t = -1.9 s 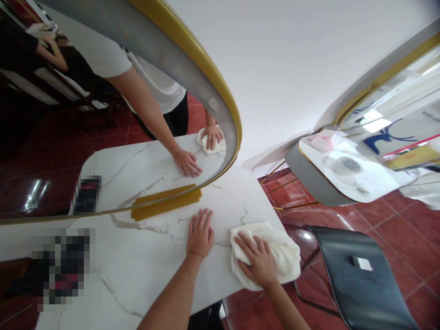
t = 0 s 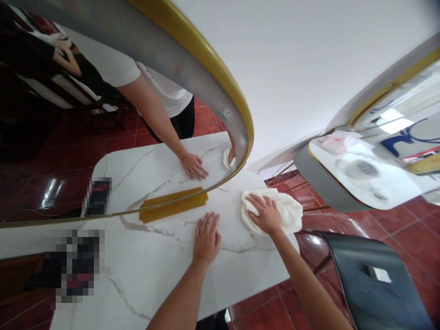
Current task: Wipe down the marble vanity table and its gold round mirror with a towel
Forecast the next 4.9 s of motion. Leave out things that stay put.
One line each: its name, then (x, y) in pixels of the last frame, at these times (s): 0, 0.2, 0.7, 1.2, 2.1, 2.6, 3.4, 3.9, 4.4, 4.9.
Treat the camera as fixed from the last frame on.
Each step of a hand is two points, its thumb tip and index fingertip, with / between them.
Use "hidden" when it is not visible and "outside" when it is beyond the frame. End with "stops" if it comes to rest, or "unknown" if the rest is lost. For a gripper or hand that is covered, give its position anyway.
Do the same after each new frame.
white towel: (273, 212) (288, 243) (259, 266) (248, 225) (253, 206) (271, 261) (221, 284) (206, 239) (203, 268) (189, 272)
left hand: (216, 232)/(219, 215) (215, 232)/(220, 215) (216, 232)/(220, 216) (217, 232)/(219, 216) (216, 232)/(219, 215) (216, 233)/(219, 216) (151, 275)/(157, 254) (145, 276)/(148, 256) stops
right hand: (251, 211)/(247, 198) (263, 235)/(257, 220) (234, 268)/(227, 247) (224, 225)/(221, 211) (231, 206)/(228, 194) (247, 256)/(241, 239) (197, 287)/(189, 268) (185, 243)/(181, 229) (183, 273)/(174, 256) (167, 277)/(160, 258)

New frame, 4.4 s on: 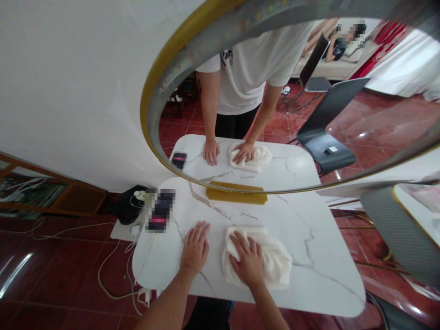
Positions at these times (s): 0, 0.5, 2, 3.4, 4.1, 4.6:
white towel: (257, 258) (243, 255) (240, 273) (192, 198) (209, 228) (203, 251)
left hand: (204, 241)/(210, 225) (204, 241)/(210, 225) (203, 244)/(208, 225) (181, 242)/(185, 223) (182, 242)/(186, 229) (184, 249)/(188, 232)
right hand: (235, 254)/(231, 235) (220, 250)/(218, 232) (217, 270)/(213, 250) (177, 194)/(182, 181) (194, 226)/(195, 210) (203, 262)/(202, 239)

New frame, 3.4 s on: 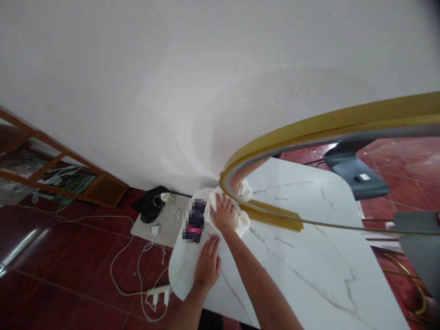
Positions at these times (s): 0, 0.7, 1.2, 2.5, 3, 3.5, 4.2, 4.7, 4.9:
white towel: (227, 214) (246, 248) (243, 274) (251, 286) (231, 243) (229, 217) (236, 291) (223, 278) (249, 288)
left hand: (215, 257)/(220, 238) (215, 257)/(218, 244) (223, 267)/(228, 250) (239, 298)/(247, 280) (222, 246)/(231, 233) (225, 219)/(230, 206) (220, 301)/(227, 282) (208, 289)/(215, 271) (233, 298)/(239, 280)
right hand: (213, 207)/(218, 194) (229, 243)/(231, 226) (242, 284)/(242, 260) (249, 308)/(249, 284) (231, 268)/(234, 244) (231, 238)/(233, 219) (242, 329)/(238, 293) (218, 308)/(218, 276) (250, 321)/(246, 287)

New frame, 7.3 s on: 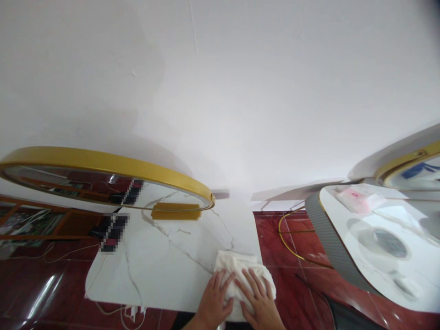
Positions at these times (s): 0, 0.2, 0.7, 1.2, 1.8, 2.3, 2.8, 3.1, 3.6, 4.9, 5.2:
white towel: (242, 280) (237, 260) (224, 220) (229, 280) (213, 245) (200, 294) (170, 256) (170, 244) (164, 288) (139, 261) (133, 246)
left hand: (230, 302)/(233, 275) (227, 275)/(229, 253) (214, 226)/(217, 211) (216, 299)/(220, 275) (201, 251)/(208, 233) (182, 313)/(193, 286) (154, 264)/(165, 248) (153, 253)/(164, 238) (142, 303)/(154, 283) (130, 260)/(137, 247) (133, 244)/(139, 232)
right hand: (245, 304)/(238, 284) (239, 277)/(233, 260) (223, 228)/(219, 214) (231, 299)/(224, 280) (215, 253)/(210, 236) (201, 313)/(198, 289) (174, 268)/(170, 249) (173, 255)/(169, 237) (164, 308)/(161, 285) (147, 288)/(141, 267) (137, 286)/(132, 264)

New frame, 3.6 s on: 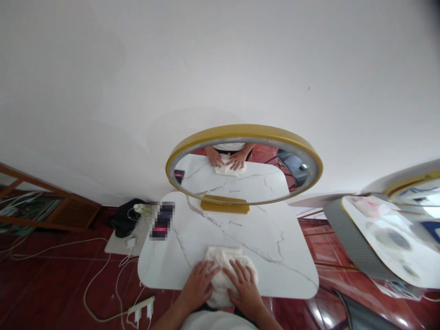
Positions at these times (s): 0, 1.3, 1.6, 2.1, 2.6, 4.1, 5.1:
white towel: (228, 272) (201, 246) (191, 233) (186, 216) (187, 227) (203, 260) (213, 263)
left hand: (206, 287)/(219, 268) (190, 246)/(197, 233) (190, 230)/(194, 219) (191, 214)/(194, 204) (191, 225)/(194, 213) (193, 263)/(196, 250) (205, 270)/(207, 256)
right hand: (230, 291)/(226, 270) (216, 271)/(207, 252) (203, 271)/(194, 250) (194, 248)/(189, 231) (197, 262)/(191, 244) (221, 273)/(214, 263) (224, 284)/(214, 261)

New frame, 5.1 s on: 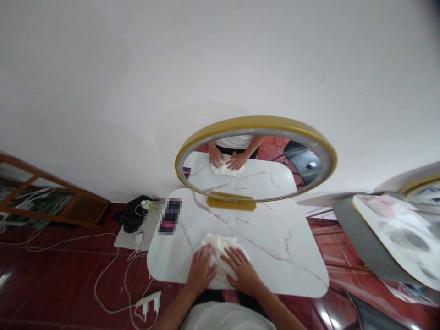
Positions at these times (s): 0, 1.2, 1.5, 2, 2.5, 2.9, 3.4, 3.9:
white towel: (221, 258) (201, 259) (228, 265) (221, 227) (225, 260) (224, 252) (228, 235) (249, 270)
left hand: (213, 265)/(214, 252) (192, 266)/(193, 253) (221, 271)/(222, 257) (214, 230)/(216, 221) (216, 266)/(217, 254) (216, 255)/(217, 244) (220, 238)/(221, 230) (243, 276)/(243, 263)
right hand: (231, 279)/(222, 256) (209, 281)/(200, 258) (238, 289)/(229, 264) (228, 242)/(221, 224) (234, 282)/(224, 258) (233, 271)/(224, 249) (238, 250)/(227, 231) (260, 294)/(250, 268)

